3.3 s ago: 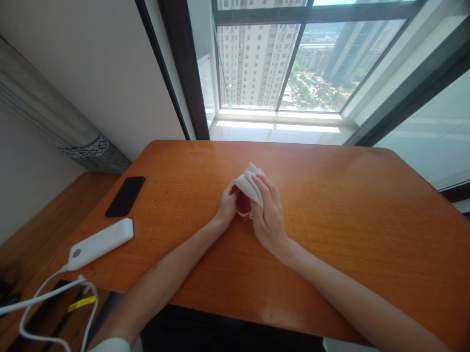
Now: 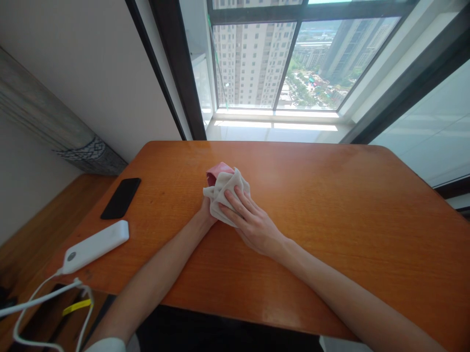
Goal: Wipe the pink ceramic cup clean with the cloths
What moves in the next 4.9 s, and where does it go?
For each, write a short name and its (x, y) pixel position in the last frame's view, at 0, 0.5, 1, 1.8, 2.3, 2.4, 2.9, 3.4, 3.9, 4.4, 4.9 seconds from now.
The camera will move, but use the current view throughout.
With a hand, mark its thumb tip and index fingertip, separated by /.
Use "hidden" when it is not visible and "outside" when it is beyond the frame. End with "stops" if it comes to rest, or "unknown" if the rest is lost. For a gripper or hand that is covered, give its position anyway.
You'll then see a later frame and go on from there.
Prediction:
pink ceramic cup: (220, 178) (231, 182) (240, 198) (235, 196) stops
light grey cloth: (228, 196) (256, 213) (286, 198) (270, 209) (249, 237) (250, 234) (251, 237) (269, 269) (277, 289) (247, 259) (261, 268)
left hand: (234, 187)/(233, 182) (221, 180)/(224, 174) (232, 186)/(238, 182) (227, 192)/(235, 177) (224, 186)/(231, 177) (223, 184)/(233, 179) (240, 232)/(241, 209) (243, 257)/(221, 225) (248, 253)/(246, 248) (252, 214)/(262, 202) (286, 309)/(287, 297)
right hand: (238, 219)/(220, 204) (271, 203)/(259, 203) (299, 190)/(292, 190) (284, 201)/(275, 200) (263, 220)/(258, 212) (265, 220)/(260, 206) (269, 227)/(265, 232) (306, 290)/(295, 283) (327, 246)/(307, 234) (288, 239)/(277, 238) (318, 311)/(301, 289)

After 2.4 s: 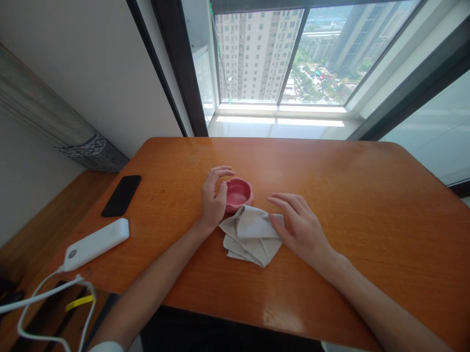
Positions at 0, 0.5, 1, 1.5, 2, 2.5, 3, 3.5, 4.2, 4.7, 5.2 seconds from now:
light grey cloth: (252, 235) (253, 238) (271, 273) (280, 296) (248, 260) (263, 270) (259, 270) (253, 270) (250, 270) (249, 263) (249, 262)
left hand: (224, 183)/(234, 178) (241, 234)/(243, 210) (245, 259)/(221, 225) (250, 259)/(247, 252) (254, 214)/(265, 202) (289, 315)/(290, 303) (234, 339)/(242, 326) (197, 313)/(208, 300) (194, 269)/(198, 267) (202, 241)/(201, 242) (202, 238)/(200, 239)
right hand: (268, 220)/(262, 205) (272, 229)/(267, 234) (312, 299)/(300, 290) (335, 251)/(312, 237) (291, 240)/(280, 239) (323, 317)/(305, 293) (314, 303)/(307, 302) (310, 318)/(302, 313) (314, 274)/(315, 276) (286, 231)/(289, 233) (286, 230)/(285, 231)

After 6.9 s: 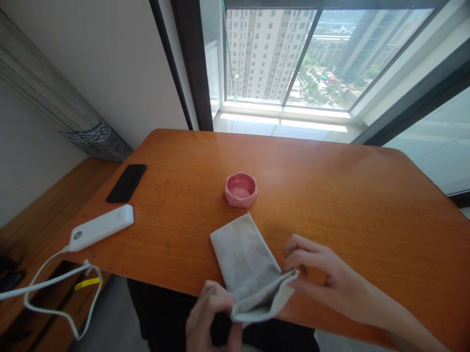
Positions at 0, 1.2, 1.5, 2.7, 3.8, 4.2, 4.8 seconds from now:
light grey cloth: (248, 266) (244, 252) (239, 254) (248, 244) stops
left hand: (232, 300)/(234, 307) (221, 250)/(225, 235) (244, 259)/(232, 228) (211, 176)/(217, 166) (214, 175)/(217, 168) stops
right hand: (287, 276)/(286, 282) (257, 221)/(248, 217) (243, 251)/(233, 223) (279, 192)/(277, 177) (277, 189)/(276, 177) (278, 188)/(277, 176) (241, 202)/(245, 196)

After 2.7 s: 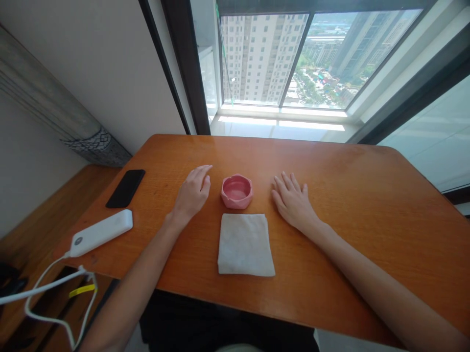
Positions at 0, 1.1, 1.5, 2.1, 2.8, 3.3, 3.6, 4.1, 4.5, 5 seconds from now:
pink ceramic cup: (237, 192) (237, 192) (237, 192) (237, 191) (355, 181) stops
light grey cloth: (245, 244) (245, 244) (245, 244) (245, 244) (245, 244) (245, 244) (245, 241) (333, 227) (357, 226) (397, 224)
right hand: (275, 193)/(273, 178) (274, 190)/(273, 178) (274, 189)/(273, 178) (238, 204)/(242, 198) (344, 187)/(359, 191) (330, 193)/(350, 176) (235, 282)/(226, 257) (361, 226)/(347, 222) unknown

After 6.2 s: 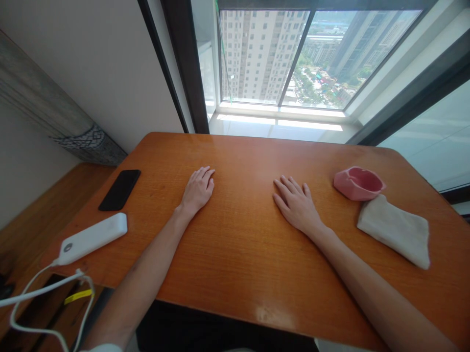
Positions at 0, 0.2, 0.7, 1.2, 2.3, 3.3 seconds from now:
pink ceramic cup: (359, 184) (359, 184) (359, 184) (359, 184) (359, 184) (334, 168)

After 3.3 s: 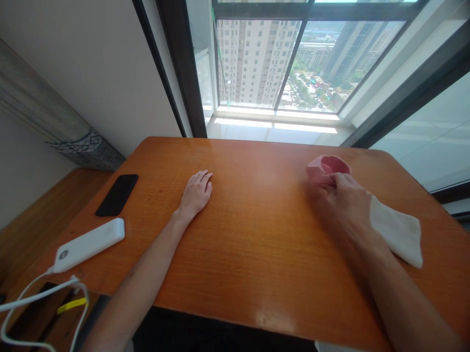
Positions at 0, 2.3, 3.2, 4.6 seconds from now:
pink ceramic cup: (328, 171) (247, 201) stops
light grey cloth: (395, 230) (372, 220) (248, 255) (246, 251)
right hand: (327, 184)/(323, 184) (296, 262)/(309, 232) (264, 233)/(263, 220) (277, 199)/(275, 187)

